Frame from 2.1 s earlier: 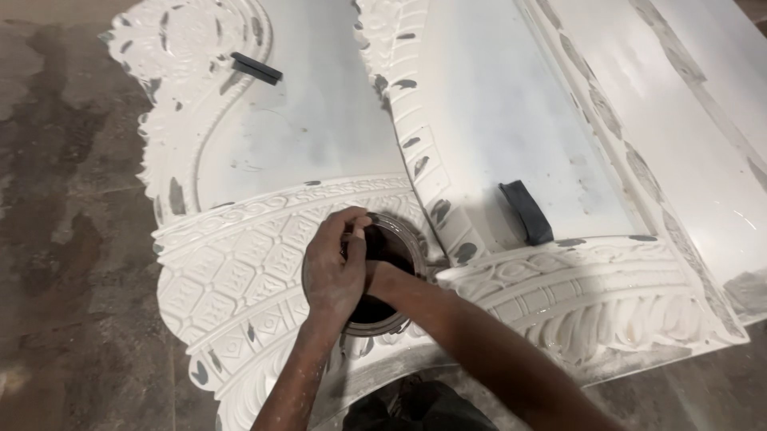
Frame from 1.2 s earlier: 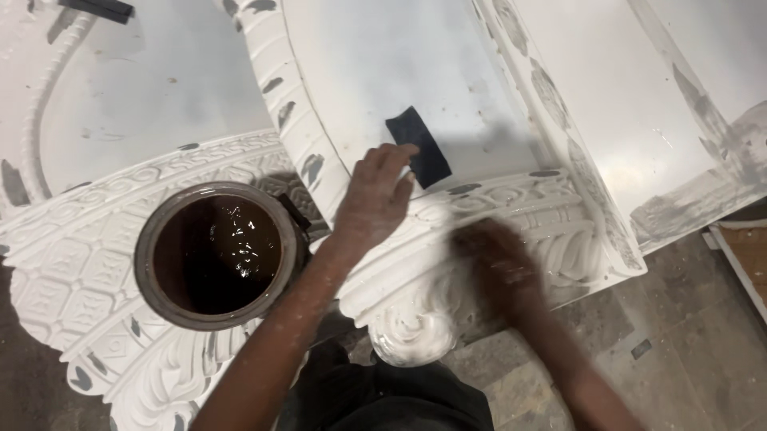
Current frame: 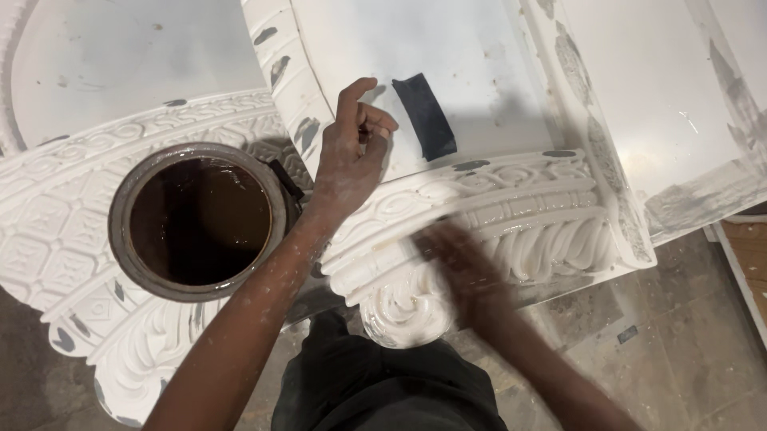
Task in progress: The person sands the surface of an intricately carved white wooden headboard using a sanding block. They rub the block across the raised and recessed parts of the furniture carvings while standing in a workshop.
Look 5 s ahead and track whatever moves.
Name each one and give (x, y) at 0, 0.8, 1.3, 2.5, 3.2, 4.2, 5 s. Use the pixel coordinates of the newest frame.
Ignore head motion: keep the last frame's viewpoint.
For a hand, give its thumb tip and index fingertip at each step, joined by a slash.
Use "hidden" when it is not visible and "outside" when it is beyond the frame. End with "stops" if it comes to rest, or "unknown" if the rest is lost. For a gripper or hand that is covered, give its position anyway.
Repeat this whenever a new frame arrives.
small folded black sandpaper: (425, 238) (489, 215) (473, 219) (457, 229) (515, 202) (454, 176) (504, 178)
left hand: (379, 131)/(372, 81) (381, 133)/(382, 92) (382, 140)/(389, 107) (382, 133)/(386, 102) (381, 132)/(387, 102) (375, 129)/(378, 99) (513, 180)/(499, 168)
right hand: (436, 271)/(424, 236) (499, 223)/(479, 205) (500, 233)/(482, 211) (462, 258)/(453, 232) (519, 223)/(512, 210) (468, 192)/(451, 183) (516, 183)/(525, 172)

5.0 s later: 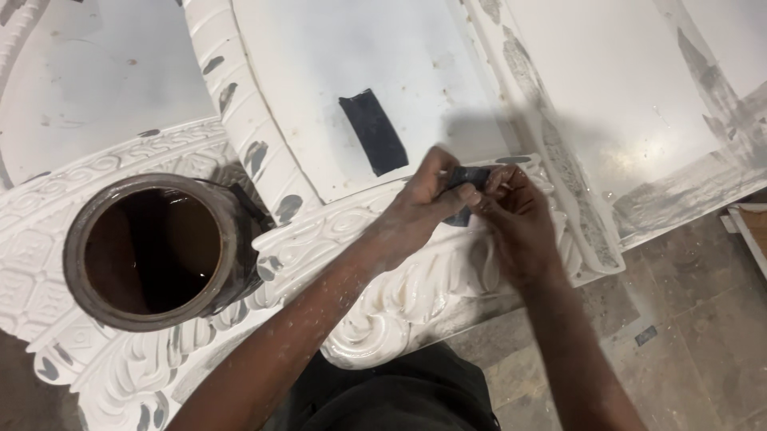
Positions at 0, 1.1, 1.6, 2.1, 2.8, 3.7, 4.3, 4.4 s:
small folded black sandpaper: (465, 188) (511, 159) (510, 165) (512, 171) (429, 184) hidden hidden hidden
left hand: (472, 190)/(461, 178) (510, 158)/(511, 163) (509, 173)/(507, 175) (514, 177)/(512, 169) (446, 181)/(445, 179) (433, 176)/(433, 176) (443, 184)/(440, 184) (465, 186)/(459, 186)
right hand: (477, 192)/(487, 181) (548, 85)/(580, 53) (553, 81)/(587, 50) (553, 83)/(588, 47) (553, 72)/(589, 41) (557, 76)/(599, 41) stops

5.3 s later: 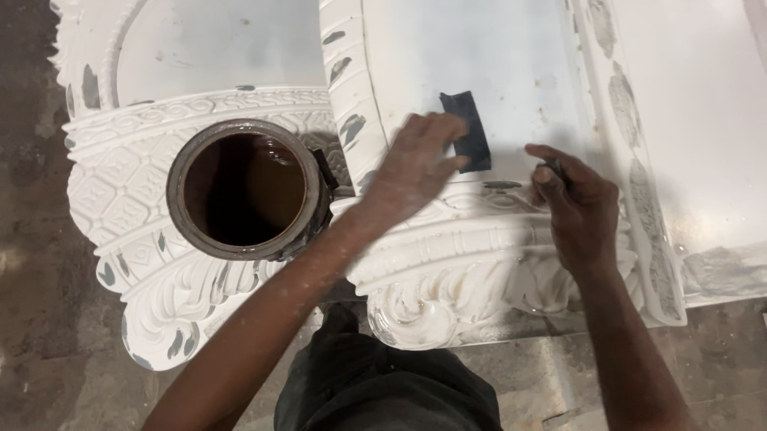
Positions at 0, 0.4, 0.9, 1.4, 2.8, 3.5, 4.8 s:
small folded black sandpaper: (552, 169) (556, 211) (507, 195) (488, 199) (468, 195) (447, 208) (437, 211)
left hand: (467, 167)/(456, 138) (432, 162)/(434, 147) (422, 157)/(425, 149) (417, 135)/(419, 132) (412, 132)/(415, 132) (408, 126)/(415, 126) (398, 127)/(404, 121)
right hand: (538, 171)/(532, 153) (531, 208)/(536, 197) (502, 193)/(498, 189) (479, 201)/(477, 192) (458, 195)/(460, 190) (444, 214)/(440, 207) (425, 204)/(419, 199)

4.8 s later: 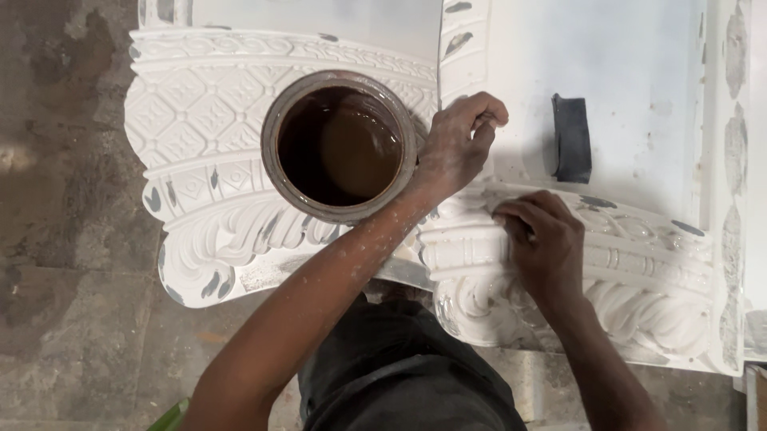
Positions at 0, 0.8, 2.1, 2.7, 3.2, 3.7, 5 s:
small folded black sandpaper: (515, 224) (488, 201) (469, 211) (444, 215) (465, 212) (475, 208) (439, 220)
right hand: (503, 213)/(499, 206) (478, 201)/(479, 200) (462, 210)/(458, 204) (446, 227)/(441, 214) (466, 226)/(460, 207) (473, 215)/(478, 199) (460, 237)/(442, 219)

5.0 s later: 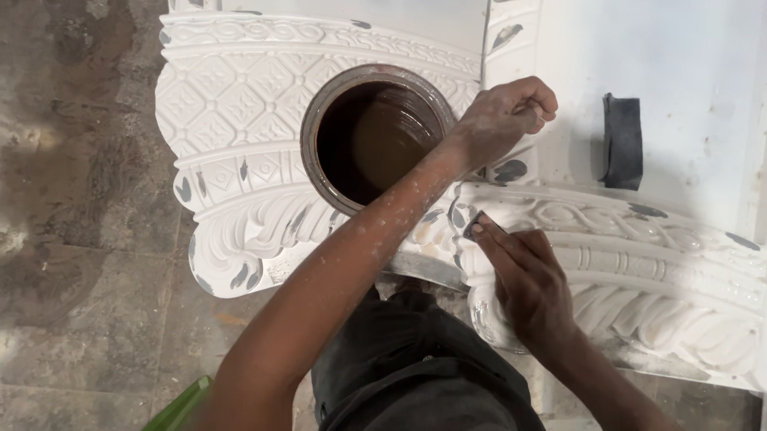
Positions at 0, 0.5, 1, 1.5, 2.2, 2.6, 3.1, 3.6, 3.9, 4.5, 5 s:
small folded black sandpaper: (475, 226) (495, 220) (461, 203) (461, 219) (463, 204) (490, 201) (465, 200) (442, 210) (439, 200) (445, 201) (447, 196)
right hand: (495, 244)/(478, 226) (521, 229)/(497, 221) (476, 250)/(452, 217) (494, 255)/(462, 231) (507, 230)/(465, 209) (509, 223)/(491, 207) (500, 223)/(471, 200) (460, 251)/(445, 212) (455, 236)/(442, 200) (445, 213)/(446, 192) (446, 206)/(449, 189)

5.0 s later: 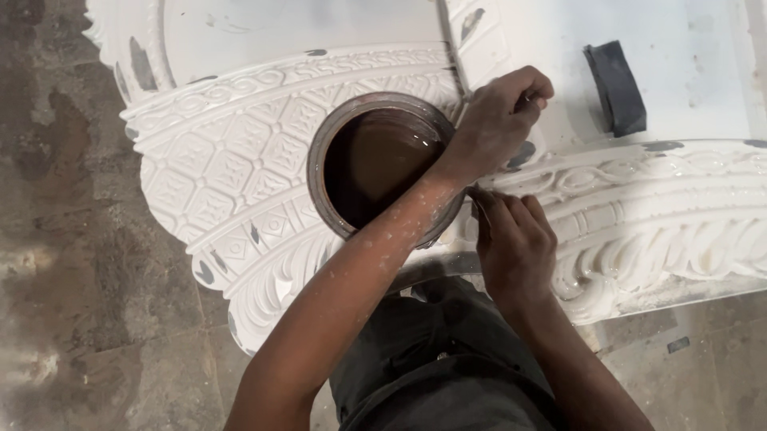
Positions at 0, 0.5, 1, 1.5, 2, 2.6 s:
small folded black sandpaper: (476, 199) (574, 167) (453, 168) (360, 227) (410, 222) (469, 216)
open metal can of dark liquid: (385, 169) (385, 169) (385, 169) (357, 187) (368, 181) (368, 181)
left hand: (539, 104)/(543, 105) (548, 101)/(550, 102) (455, 176)/(441, 153) (352, 227)/(349, 211) (486, 230)/(485, 204) (483, 208)/(474, 213)
right hand: (477, 208)/(477, 192) (585, 162)/(578, 147) (488, 164)/(465, 161) (513, 150)/(500, 121) (523, 145)/(518, 107) (511, 141)/(511, 93)

